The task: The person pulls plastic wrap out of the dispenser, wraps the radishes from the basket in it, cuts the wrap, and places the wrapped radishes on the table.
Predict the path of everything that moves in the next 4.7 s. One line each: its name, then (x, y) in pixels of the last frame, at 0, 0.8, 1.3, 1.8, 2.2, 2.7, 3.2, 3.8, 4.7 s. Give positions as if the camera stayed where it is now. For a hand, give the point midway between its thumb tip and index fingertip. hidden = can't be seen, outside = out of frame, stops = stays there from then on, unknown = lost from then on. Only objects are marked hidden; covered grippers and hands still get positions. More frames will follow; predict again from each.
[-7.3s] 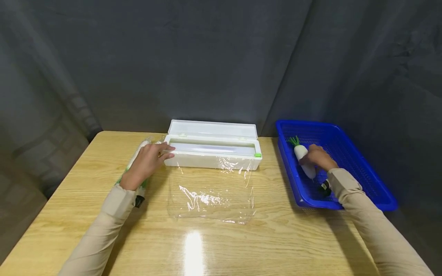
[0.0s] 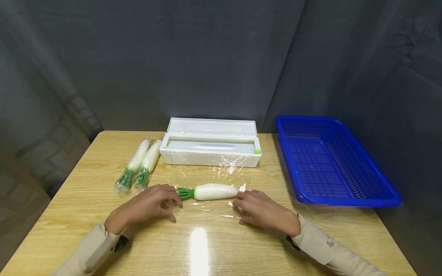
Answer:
white radish with green leaves: (208, 192) (208, 192) (208, 192) (209, 189) (209, 187) (209, 184) stops
clear plastic wrap sheet: (210, 190) (209, 188) (209, 185) (208, 182) (208, 181) stops
left hand: (180, 215) (171, 208) (169, 203) (170, 193) (171, 186) (172, 176) (172, 176) (168, 171) (202, 195)
right hand: (241, 218) (248, 209) (251, 202) (249, 189) (246, 184) (247, 182) (246, 180) stops

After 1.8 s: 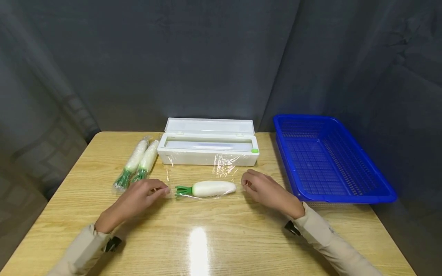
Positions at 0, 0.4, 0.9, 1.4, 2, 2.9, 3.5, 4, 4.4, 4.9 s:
white radish with green leaves: (207, 189) (207, 187) (207, 183) (208, 180) (207, 180) (207, 183) (207, 180) (207, 179) (207, 177) (208, 175)
left hand: (169, 193) (169, 186) (170, 177) (170, 177) (167, 171) (201, 194) (196, 183) (195, 180) (197, 177) (198, 176)
right hand: (247, 188) (244, 183) (245, 181) (244, 179) (244, 178) (243, 178) (241, 172) (225, 183) (224, 179) (225, 180)

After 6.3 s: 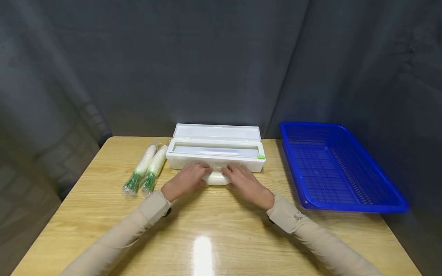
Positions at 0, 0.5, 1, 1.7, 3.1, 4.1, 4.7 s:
left hand: (210, 180) (205, 178) (200, 175) (206, 180) (234, 167) (263, 157) (257, 158)
right hand: (227, 180) (235, 177) (233, 177) (256, 158) (258, 157) stops

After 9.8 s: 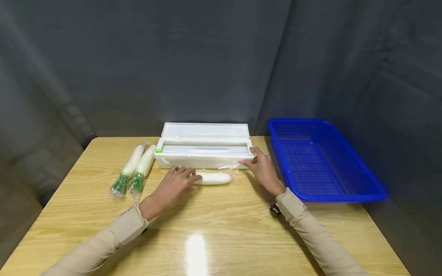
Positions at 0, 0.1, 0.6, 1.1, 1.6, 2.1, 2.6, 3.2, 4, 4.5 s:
white radish with green leaves: (205, 179) (205, 177) (205, 175) (206, 178) (208, 181) (208, 183) (210, 185) (209, 191) (212, 187) (212, 188)
clear plastic wrap sheet: (206, 176) (206, 175) (206, 173) (207, 174) (208, 177) (208, 179) (211, 182) (211, 187) stops
left hand: (198, 183) (198, 184) (198, 177) (202, 181) (202, 187) (207, 189) (210, 191) (209, 196) (210, 191) (213, 190)
right hand: (248, 155) (247, 156) (248, 156) (248, 157) (248, 157) (249, 156) (249, 157) (222, 194) (221, 190) (221, 189)

